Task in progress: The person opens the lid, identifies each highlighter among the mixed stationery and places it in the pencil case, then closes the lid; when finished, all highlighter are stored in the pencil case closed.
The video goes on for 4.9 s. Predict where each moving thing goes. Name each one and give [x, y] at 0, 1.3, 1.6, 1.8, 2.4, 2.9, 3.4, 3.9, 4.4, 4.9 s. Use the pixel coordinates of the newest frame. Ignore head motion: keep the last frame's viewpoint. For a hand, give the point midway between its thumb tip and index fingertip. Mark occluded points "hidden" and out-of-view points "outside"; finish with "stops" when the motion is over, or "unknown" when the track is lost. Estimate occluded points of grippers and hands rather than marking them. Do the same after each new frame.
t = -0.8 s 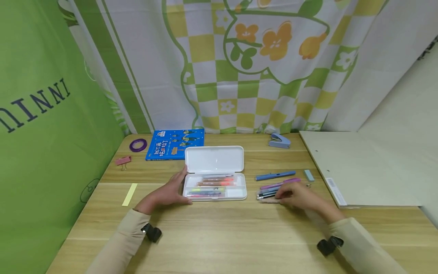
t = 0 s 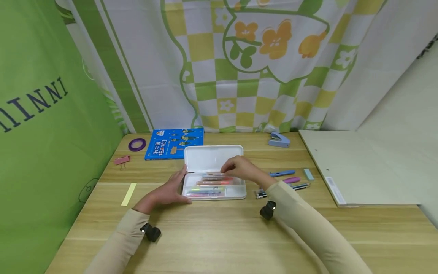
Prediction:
light blue highlighter: [273, 188] [273, 188] [273, 188] [273, 188] [274, 189] [270, 186] [237, 172] [218, 175] stops
right hand: [226, 173] [260, 172] [275, 180] [278, 184] [275, 186] [272, 183] [242, 171] [222, 173] [218, 174] [235, 167]

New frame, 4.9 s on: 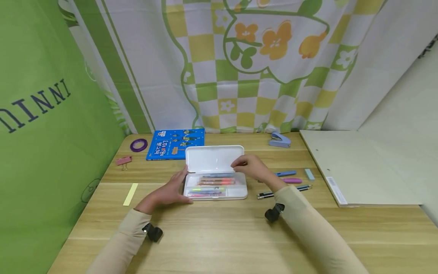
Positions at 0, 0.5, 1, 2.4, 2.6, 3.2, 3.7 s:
right hand: [236, 167] [252, 162] [245, 158] [244, 184] unknown

